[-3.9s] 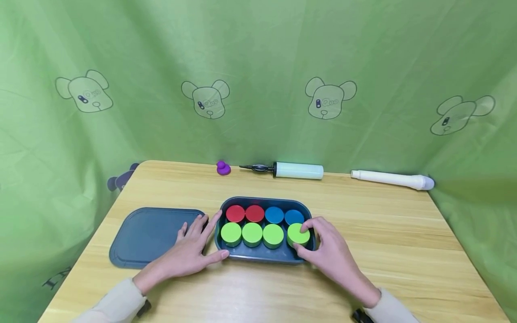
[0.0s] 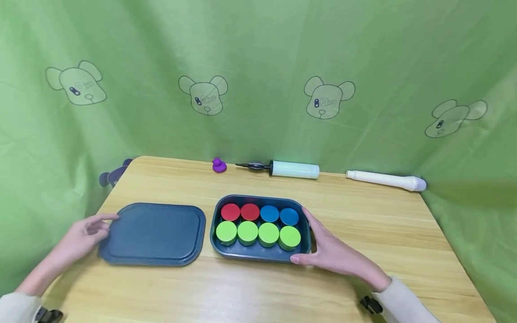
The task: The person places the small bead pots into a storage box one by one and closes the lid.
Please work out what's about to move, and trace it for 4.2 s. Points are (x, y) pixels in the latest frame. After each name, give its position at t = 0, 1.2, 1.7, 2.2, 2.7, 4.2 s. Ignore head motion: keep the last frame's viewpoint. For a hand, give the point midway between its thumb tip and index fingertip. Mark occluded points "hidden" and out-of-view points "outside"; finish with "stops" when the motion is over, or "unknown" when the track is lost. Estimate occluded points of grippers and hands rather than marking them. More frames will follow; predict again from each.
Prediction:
dark blue storage box lid: (153, 234) (155, 215) (186, 204) (227, 200) (252, 204) (268, 219)
left hand: (130, 223) (124, 205) (156, 191) (195, 185) (218, 187) (232, 209)
right hand: (309, 228) (310, 227) (297, 218) (293, 199) (313, 201) (324, 214)

